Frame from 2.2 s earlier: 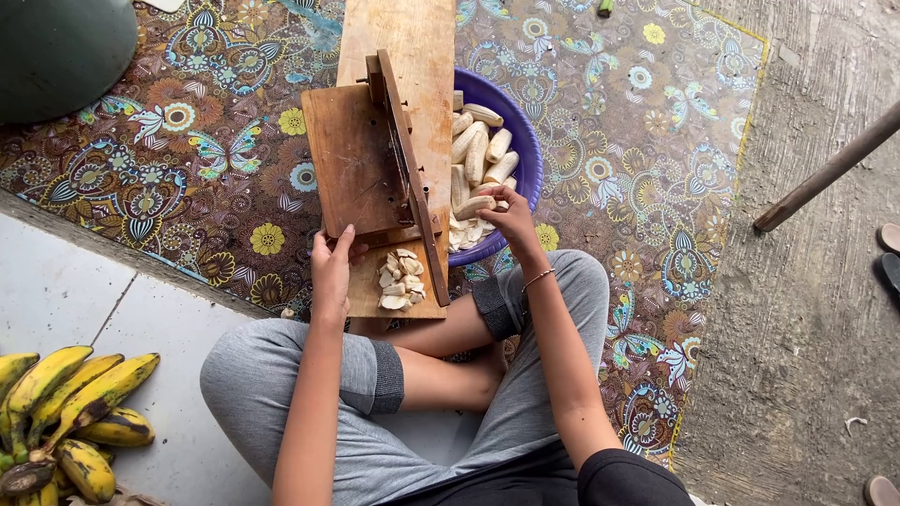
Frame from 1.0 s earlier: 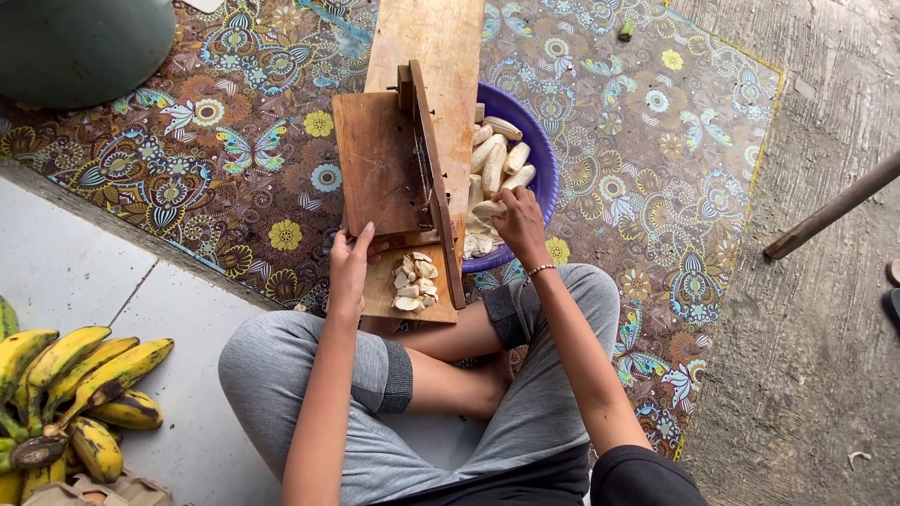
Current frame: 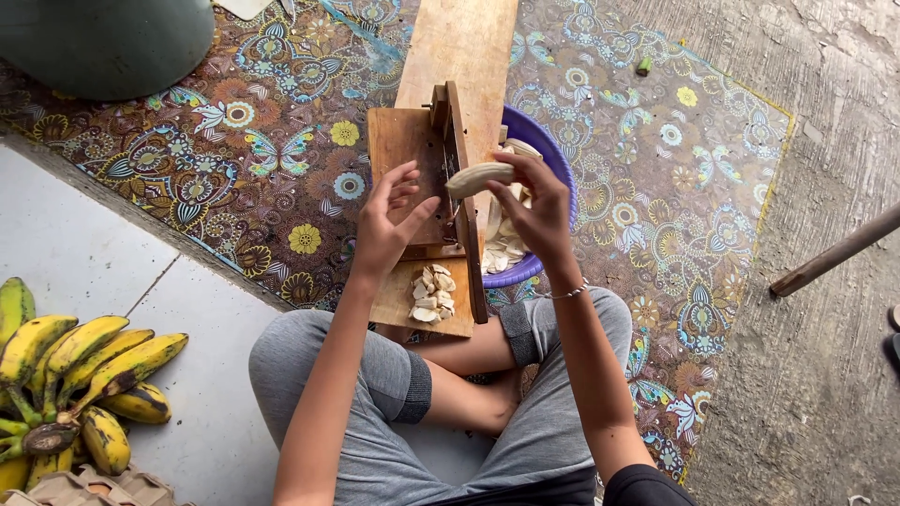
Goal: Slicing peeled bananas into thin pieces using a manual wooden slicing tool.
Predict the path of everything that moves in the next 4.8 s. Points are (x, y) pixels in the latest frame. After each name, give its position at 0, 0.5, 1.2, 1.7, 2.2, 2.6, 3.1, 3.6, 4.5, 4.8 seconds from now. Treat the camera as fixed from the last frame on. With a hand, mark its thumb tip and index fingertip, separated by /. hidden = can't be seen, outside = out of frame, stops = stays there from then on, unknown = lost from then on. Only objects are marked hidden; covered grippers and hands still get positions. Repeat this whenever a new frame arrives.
peeled banana: (478, 177) (407, 163) (435, 178) stops
wooden slicer with blade lever: (463, 200) (463, 200) (463, 200) (462, 188) (462, 183) (466, 176) (467, 169) (467, 166) (462, 176) (463, 176)
left hand: (439, 203)/(415, 165) (406, 171)/(392, 163) (435, 188)/(421, 189) (448, 195)/(433, 177) (437, 199)/(430, 179) (446, 200)/(433, 178) (431, 194)/(431, 168) (434, 193)/(434, 168) (439, 210)/(435, 165) (435, 208)/(436, 166)
right hand: (485, 186)/(494, 156) (492, 162)/(488, 146) (496, 233)/(493, 223) (464, 269)/(479, 227) (468, 274)/(482, 231) (474, 262)/(491, 214) (475, 254)/(493, 207) (474, 250)/(493, 201) (463, 270)/(481, 228) (464, 271)/(480, 230)

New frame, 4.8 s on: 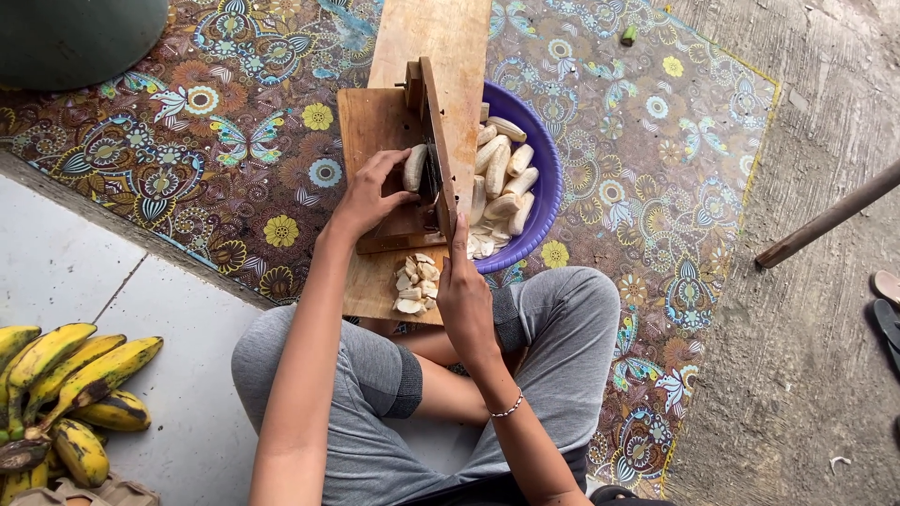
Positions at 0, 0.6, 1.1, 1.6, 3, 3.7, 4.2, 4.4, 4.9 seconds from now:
right hand: (445, 262)/(461, 218) (455, 229)/(468, 174) (455, 250)/(469, 199) (447, 260)/(462, 216) (444, 261)/(459, 219) (453, 241)/(465, 186) (451, 253)/(464, 199) (446, 258)/(460, 210) (443, 263)/(460, 220)

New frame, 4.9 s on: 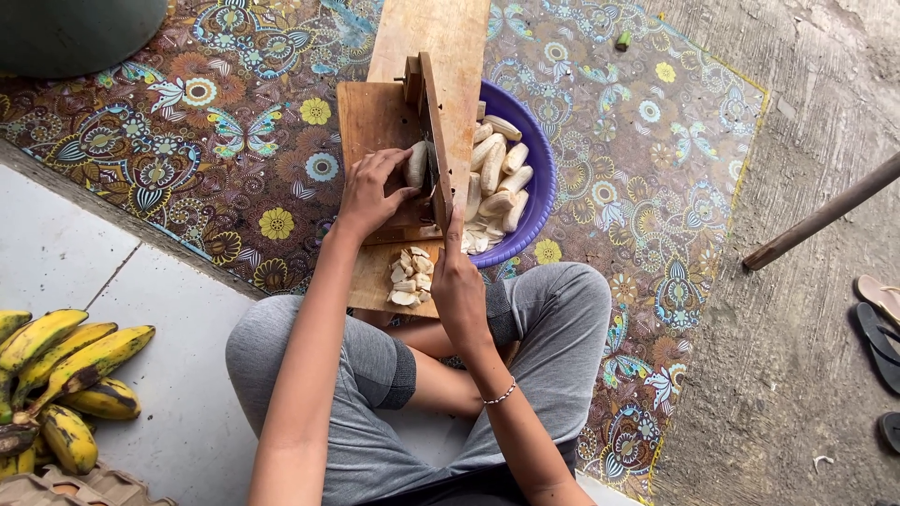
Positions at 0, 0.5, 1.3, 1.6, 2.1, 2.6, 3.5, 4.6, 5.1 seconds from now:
right hand: (440, 253)/(457, 210) (453, 231)/(467, 179) (448, 245)/(461, 194) (446, 249)/(459, 203) (442, 255)/(455, 212) (449, 230)/(462, 175) (446, 247)/(458, 199) (462, 247)/(470, 174) (458, 264)/(466, 196)

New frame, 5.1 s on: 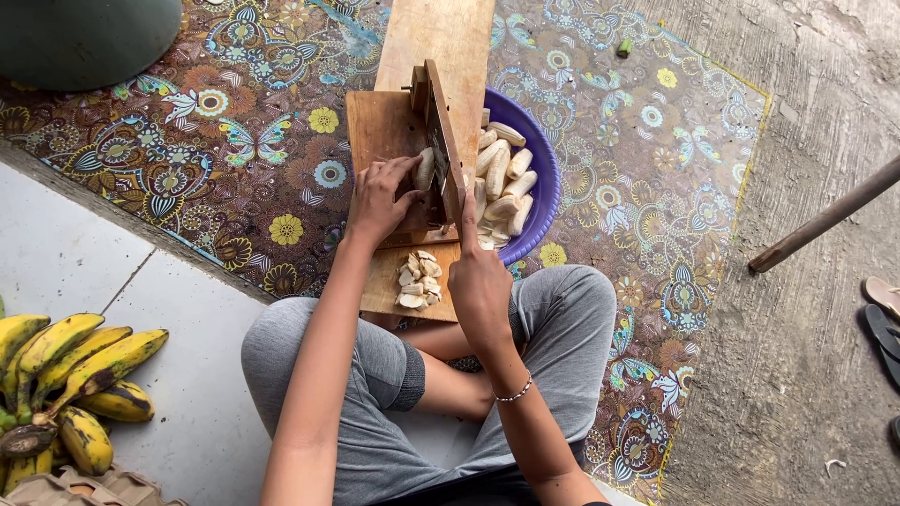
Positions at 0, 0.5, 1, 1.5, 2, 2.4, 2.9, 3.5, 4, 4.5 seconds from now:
right hand: (465, 263)/(472, 197) (459, 271)/(467, 213) (448, 269)/(452, 241) (466, 256)/(472, 187) (467, 255)/(473, 186) (463, 267)/(469, 204) (457, 272)/(465, 215) (472, 256)/(475, 190) stops

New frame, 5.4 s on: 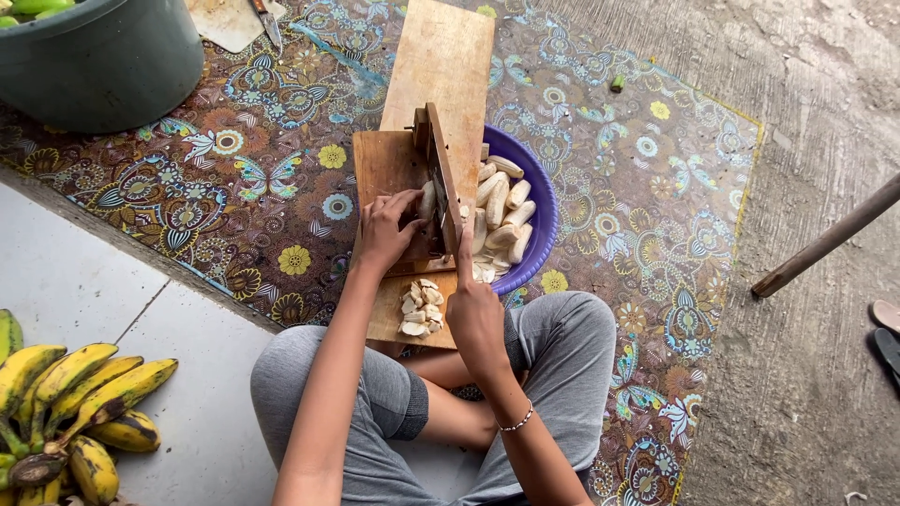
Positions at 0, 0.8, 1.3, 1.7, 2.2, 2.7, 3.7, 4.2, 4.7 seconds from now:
right hand: (463, 296)/(466, 233) (416, 259)/(464, 211) (446, 283)/(461, 243) (455, 259)/(470, 215) (455, 262)/(468, 221) (451, 276)/(465, 240) (455, 265)/(467, 223) (457, 257)/(470, 214) (456, 269)/(471, 227)

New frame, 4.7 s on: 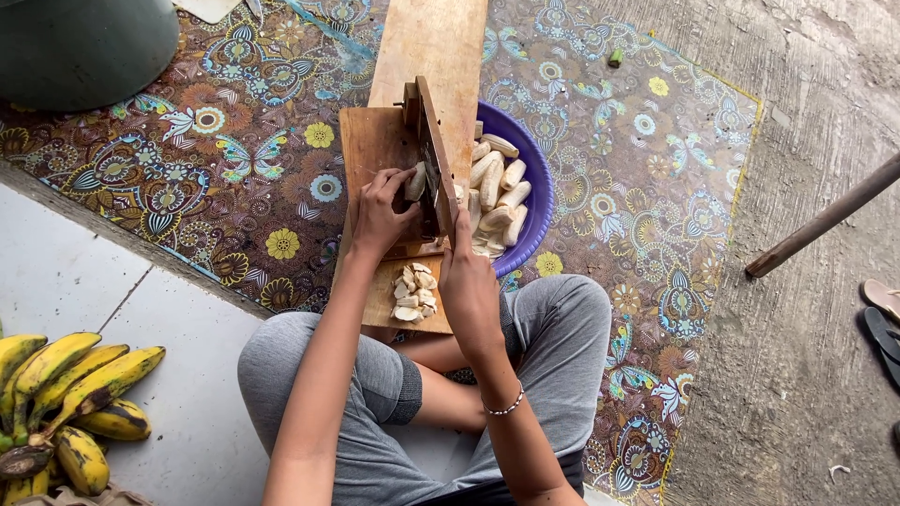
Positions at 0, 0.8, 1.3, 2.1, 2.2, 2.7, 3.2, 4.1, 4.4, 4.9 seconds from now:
right hand: (449, 253)/(464, 209) (450, 236)/(464, 187) (441, 266)/(457, 227) (451, 254)/(464, 210) (443, 260)/(458, 221) (450, 253)/(463, 211) (450, 252)/(464, 205) (450, 255)/(463, 211) (452, 242)/(464, 194) (444, 264)/(459, 225)

